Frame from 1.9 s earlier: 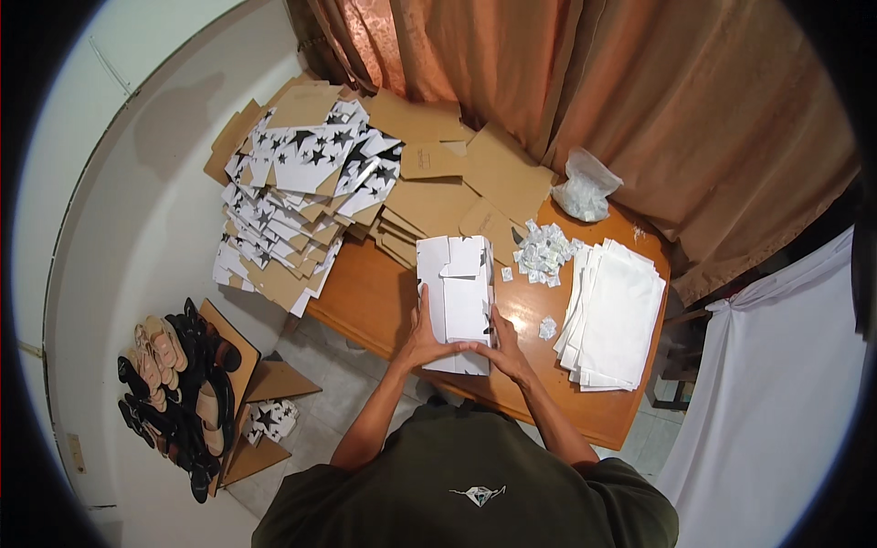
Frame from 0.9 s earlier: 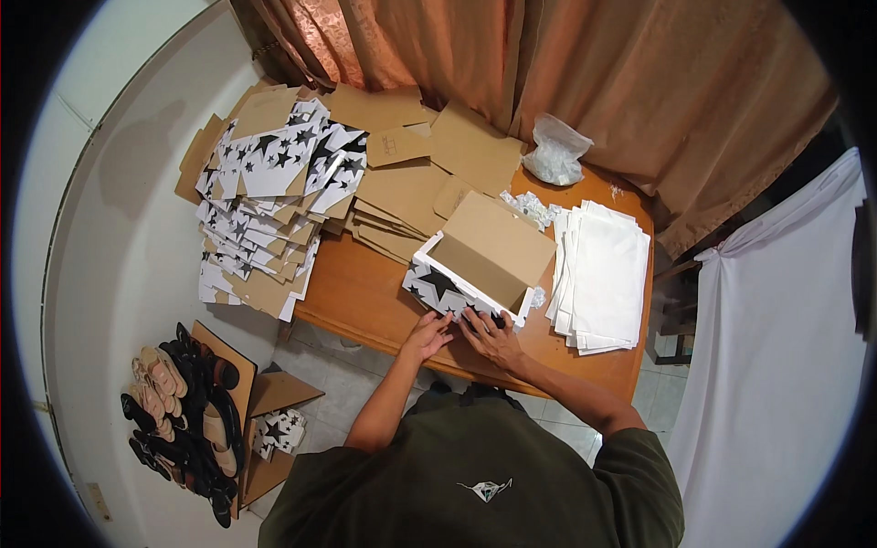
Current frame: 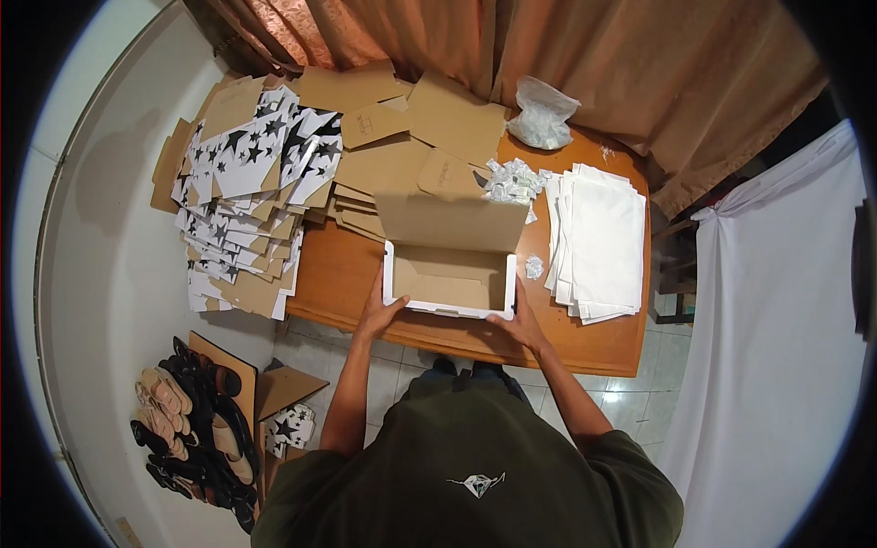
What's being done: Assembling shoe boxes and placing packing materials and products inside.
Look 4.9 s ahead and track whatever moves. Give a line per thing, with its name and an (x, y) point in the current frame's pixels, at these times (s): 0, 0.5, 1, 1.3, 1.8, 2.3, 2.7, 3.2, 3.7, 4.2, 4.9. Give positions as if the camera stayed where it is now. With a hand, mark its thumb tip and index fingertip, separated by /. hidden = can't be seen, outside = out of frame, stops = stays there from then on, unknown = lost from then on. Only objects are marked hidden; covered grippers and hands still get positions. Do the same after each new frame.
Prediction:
white shoe box with black stars: (449, 275) (449, 280) (445, 270) (448, 268) (445, 270) (447, 266) (445, 265) (443, 256) stops
left hand: (404, 296)/(389, 269) (410, 296)/(394, 285) (380, 276)/(374, 239) (385, 241)/(389, 235) (385, 235)/(371, 228) (393, 287)/(387, 271) (396, 283)/(389, 266) (388, 271)/(380, 261) (377, 265)/(361, 255) (539, 270)/(530, 251) (563, 277)/(555, 247)
right hand: (486, 316)/(512, 270) (486, 316)/(509, 264) (508, 276)/(514, 234) (499, 239)/(498, 227) (495, 230)/(512, 219) (498, 288)/(509, 266) (494, 280)/(507, 257) (504, 270)/(514, 257) (520, 270)/(533, 258) (591, 283)/(599, 274) (613, 277)/(625, 267)

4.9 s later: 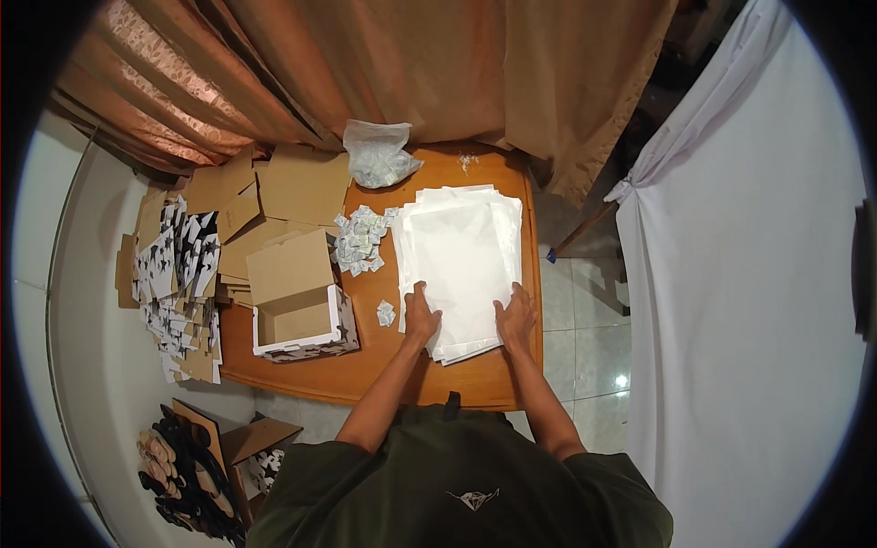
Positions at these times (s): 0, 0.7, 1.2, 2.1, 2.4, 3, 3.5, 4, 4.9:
white tissue paper sheet: (462, 274) (448, 277) (354, 318) (291, 305) (299, 308) (325, 330) (332, 329) (306, 328) (300, 329)
left hand: (438, 313)/(421, 284) (419, 304)/(389, 285) (282, 304)/(292, 295) (264, 336)/(258, 330) (291, 335)/(287, 313) (313, 354)/(315, 328) (317, 342)/(325, 324) (308, 328)/(309, 322) (392, 307)/(394, 300)
right hand: (498, 301)/(514, 285) (502, 268)/(503, 264) (405, 292)/(406, 286) (347, 266)/(353, 239) (326, 335)/(320, 313) (343, 350)/(338, 318) (351, 338)/(342, 316) (317, 322)/(323, 310) (406, 307)/(408, 305)

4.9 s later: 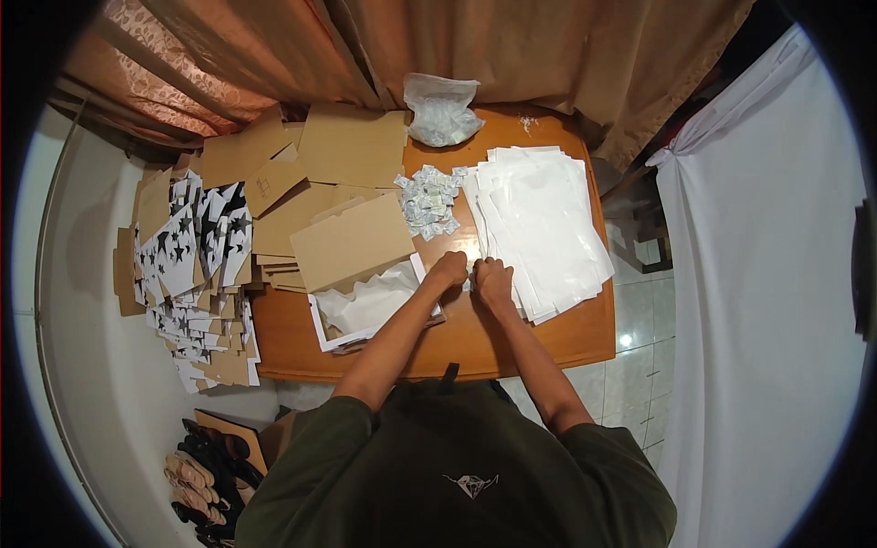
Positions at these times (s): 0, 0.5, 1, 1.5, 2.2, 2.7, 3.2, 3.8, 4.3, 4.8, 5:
white shoe box with black stars: (369, 295) (369, 295) (369, 295) (369, 295) (357, 303) (343, 323) (359, 313) (366, 312) (373, 312) stops
small silica gel packet: (470, 269) (472, 266) (393, 287) (368, 307) (368, 307) hidden hidden hidden hidden hidden hidden
small silica gel packet: (466, 270) (467, 266) (371, 273) (364, 304) (364, 304) hidden hidden hidden hidden hidden hidden
left hand: (460, 272)/(458, 265) (464, 266)/(461, 255) (371, 274)/(376, 264) (331, 272)/(329, 265) (330, 241)/(324, 218) (339, 301)/(331, 287) (366, 334)/(362, 326) (373, 341)/(371, 335) (384, 346)/(381, 337) stops
right hand: (477, 271)/(477, 269) (474, 266)/(475, 258) (398, 287)/(395, 281) (386, 268)/(385, 259) (365, 228)/(358, 200) (365, 292)/(367, 274) (395, 324)/(386, 317) (404, 336)/(391, 326) (406, 344)/(401, 333) stops

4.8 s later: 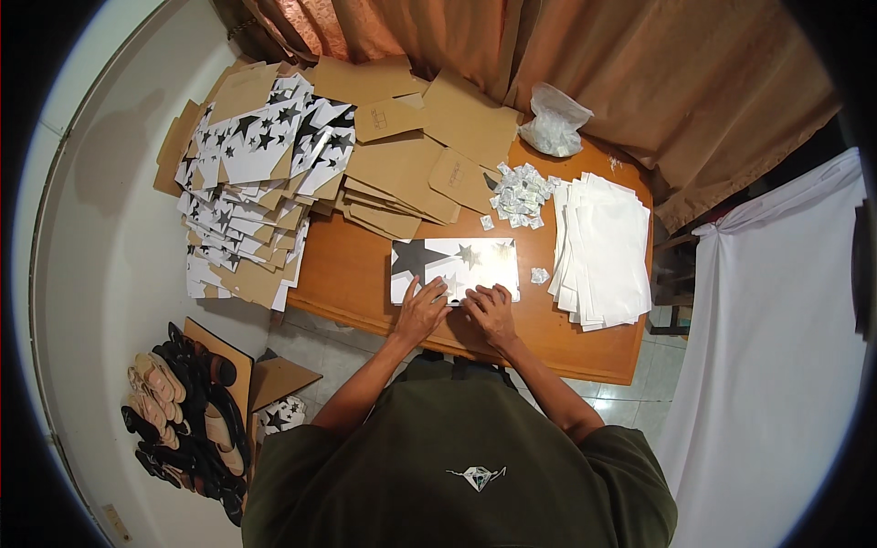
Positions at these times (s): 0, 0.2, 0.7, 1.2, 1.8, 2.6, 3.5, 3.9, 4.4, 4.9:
white shoe box with black stars: (455, 271) (454, 271) (454, 271) (450, 270) (450, 269) (450, 267) (451, 271) (449, 270) (447, 267) (431, 270)
left hand: (447, 308)/(444, 302) (447, 308)/(445, 301) (448, 311)/(446, 299) (446, 308)/(445, 298) (445, 307)/(443, 294) (445, 303)/(445, 281) (446, 308)/(446, 298) (445, 309)/(447, 288) (446, 314)/(451, 275) (474, 333)/(489, 290)
right hand: (470, 313)/(467, 301) (471, 314)/(466, 302) (468, 313)/(463, 301) (471, 311)/(461, 301) (462, 306)/(464, 300) (464, 303)/(463, 288) (459, 307)/(461, 299) (457, 307)/(460, 296) (491, 276)/(498, 261) (494, 249)/(486, 247)

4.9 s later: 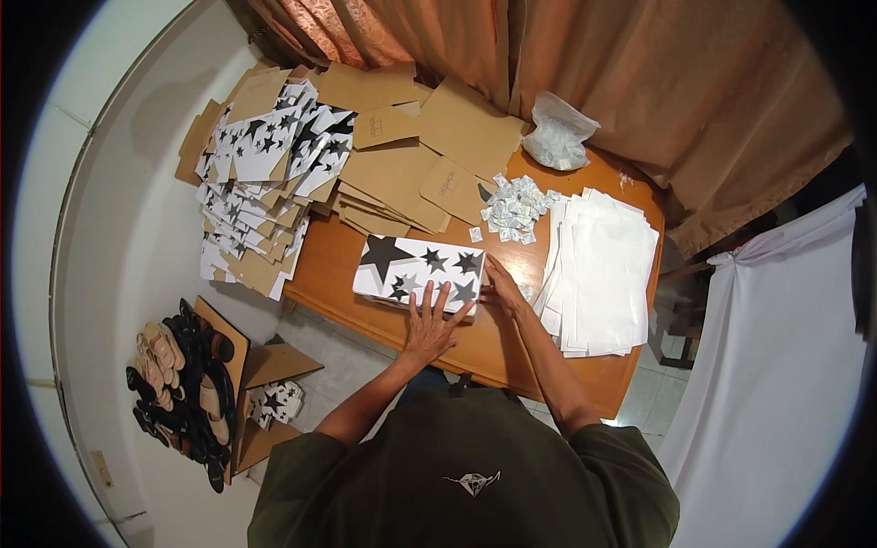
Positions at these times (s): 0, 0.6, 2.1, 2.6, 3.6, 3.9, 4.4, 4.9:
white shoe box with black stars: (419, 274) (440, 255) (295, 346) (213, 545) outside outside hidden hidden
left hand: (457, 342)/(472, 301) (445, 302)/(371, 240) (330, 373)/(252, 359) (256, 532)/outside outside outside unknown
right hand: (488, 260)/(484, 257) (482, 261)/(478, 217) (372, 331)/(340, 267) (252, 495)/(219, 515) outside outside unknown

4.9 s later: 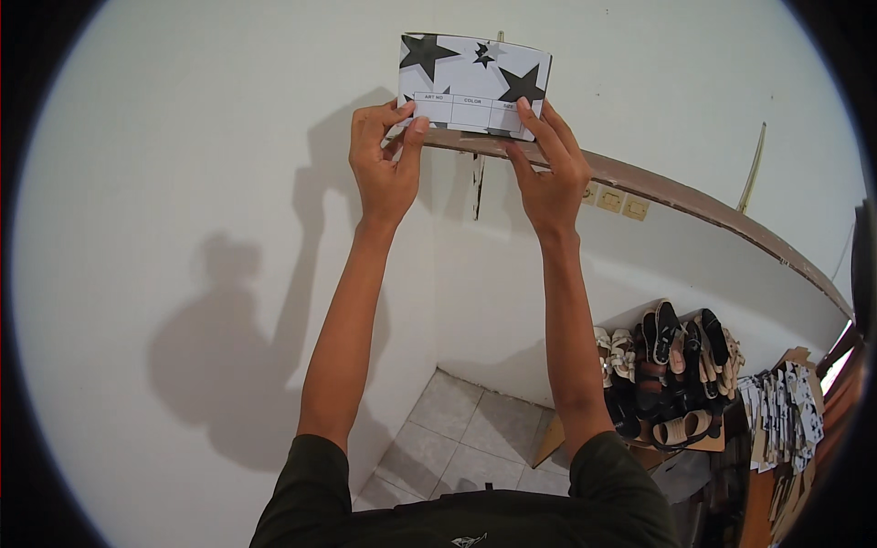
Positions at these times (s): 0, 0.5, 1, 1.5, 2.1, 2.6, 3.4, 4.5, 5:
white shoe box with black stars: (474, 86) (455, 107) (449, 111) (449, 109) (449, 111) (448, 110) (439, 106) hidden hidden
left hand: (424, 120)/(410, 108) (425, 129)/(420, 125) (423, 127)/(422, 125) (427, 129)/(422, 116) (430, 126)/(426, 115) (435, 133)/(434, 120) (422, 175)/(420, 146) (720, 466)/(723, 452) (780, 450)/(777, 446)
right hand: (503, 142)/(520, 100) (481, 141)/(484, 114) (470, 144)/(474, 118) (470, 138)/(479, 117) (470, 137)/(478, 126) (470, 138)/(477, 129) (470, 187)/(500, 159) (734, 526)/(749, 516) (778, 502)/(786, 500)

